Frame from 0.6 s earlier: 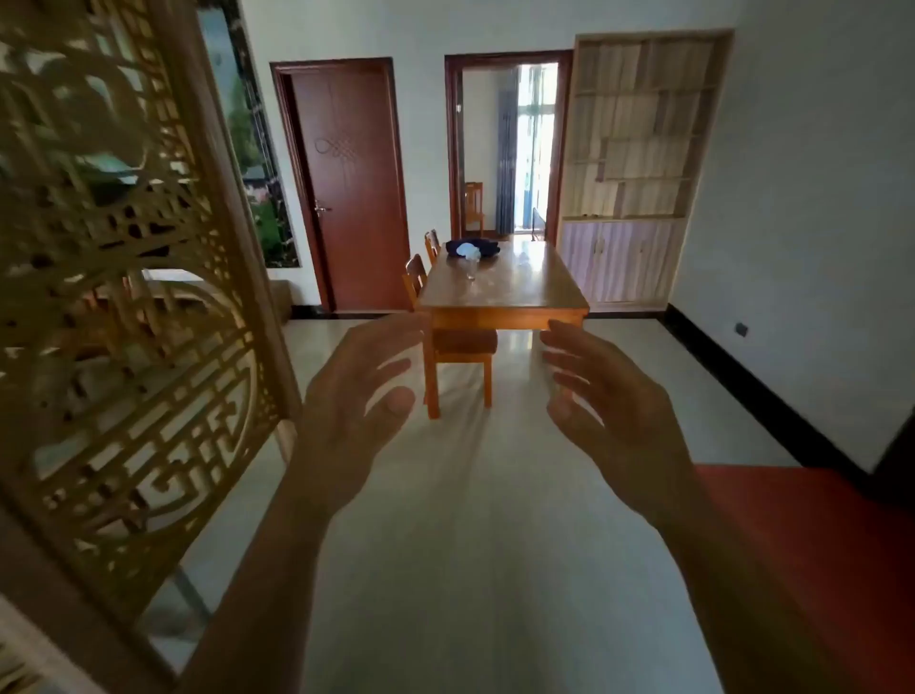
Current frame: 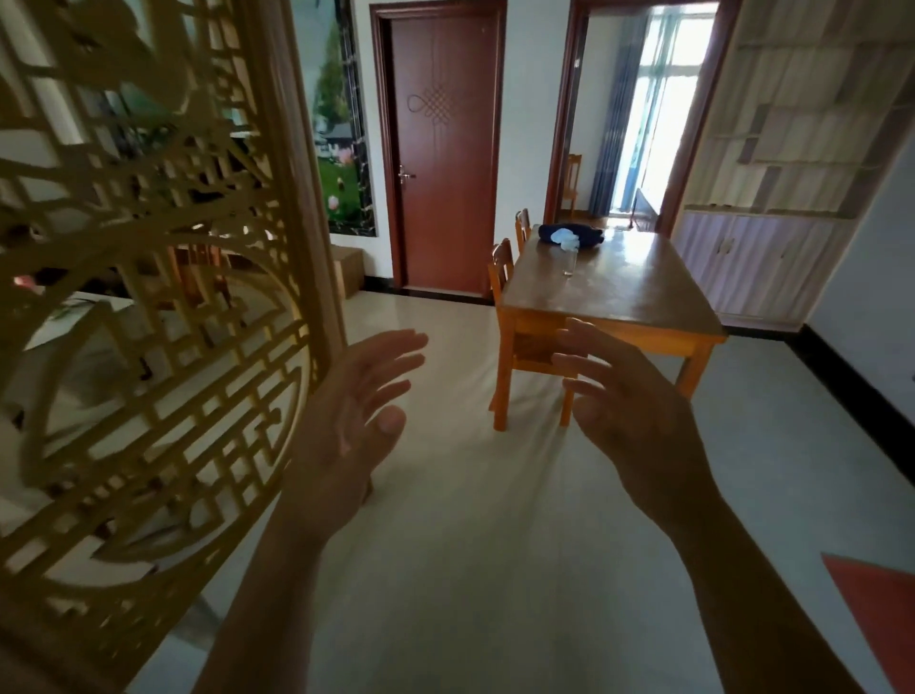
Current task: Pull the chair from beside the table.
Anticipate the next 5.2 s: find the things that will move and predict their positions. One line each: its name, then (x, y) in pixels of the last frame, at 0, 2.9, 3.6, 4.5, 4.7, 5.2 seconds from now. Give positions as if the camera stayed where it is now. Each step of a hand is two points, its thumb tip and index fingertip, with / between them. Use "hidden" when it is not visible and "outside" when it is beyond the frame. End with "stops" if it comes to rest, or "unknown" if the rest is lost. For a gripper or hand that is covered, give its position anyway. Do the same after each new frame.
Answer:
wooden chair with slatted back: (526, 348) (526, 348) (526, 348) (511, 348) (510, 347) (494, 334)
left hand: (411, 384)/(413, 331) (497, 166)/(503, 168) (497, 171)/(509, 178) (496, 257)/(502, 263) (498, 258)/(501, 261) (482, 244)/(486, 248)
right hand: (577, 385)/(570, 326) (489, 169)/(508, 169) (490, 179)/(507, 179) (487, 263)/(495, 265) (489, 265)/(494, 267) (474, 255)/(477, 256)

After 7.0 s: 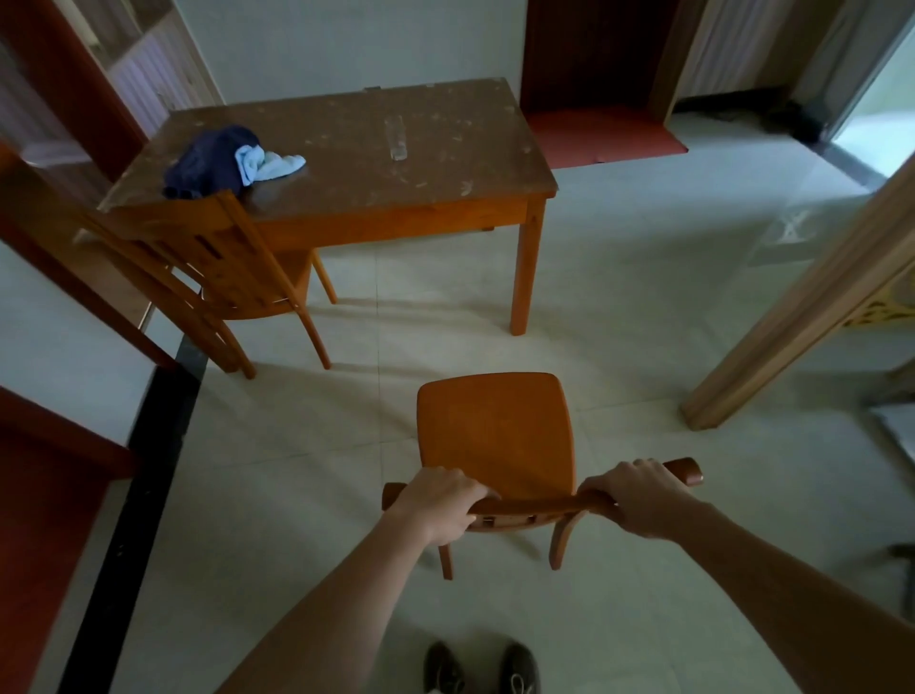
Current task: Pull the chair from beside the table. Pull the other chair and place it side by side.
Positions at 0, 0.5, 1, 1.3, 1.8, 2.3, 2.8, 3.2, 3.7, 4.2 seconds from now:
wooden chair with slatted back: (496, 461) (509, 487) (510, 490) (513, 471) stops
wooden chair with slatted back: (236, 272) (236, 272) (236, 272) (236, 272) (236, 272) (236, 272) (236, 272) (236, 272) (236, 272) (216, 276)
left hand: (481, 507)/(499, 484) (495, 554)/(517, 533) (525, 568)/(523, 523) (466, 361)/(449, 309) outside outside outside (2, 119)/outside (123, 207)/(159, 203) (134, 231)/(148, 225)
right hand: (582, 503)/(579, 497) (599, 545)/(587, 529) (580, 585)/(568, 530) (565, 368)/(568, 316) (103, 329)/(144, 226) outside outside (0, 100)/(38, 77) (135, 213)/(174, 201) (171, 219)/(174, 219)

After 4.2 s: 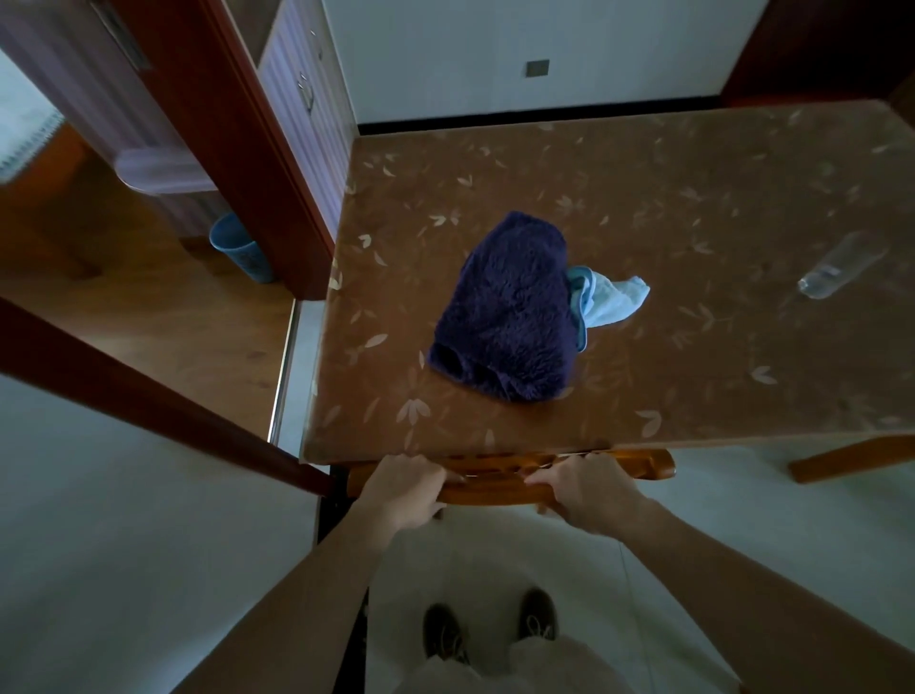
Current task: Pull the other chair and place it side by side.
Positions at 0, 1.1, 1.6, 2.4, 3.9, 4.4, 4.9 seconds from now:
wooden chair with slatted back: (495, 482) outside outside outside outside outside outside
left hand: (450, 500)/(460, 472) outside/(557, 692) outside outside outside outside outside
right hand: (533, 495)/(520, 473) outside outside outside outside outside outside

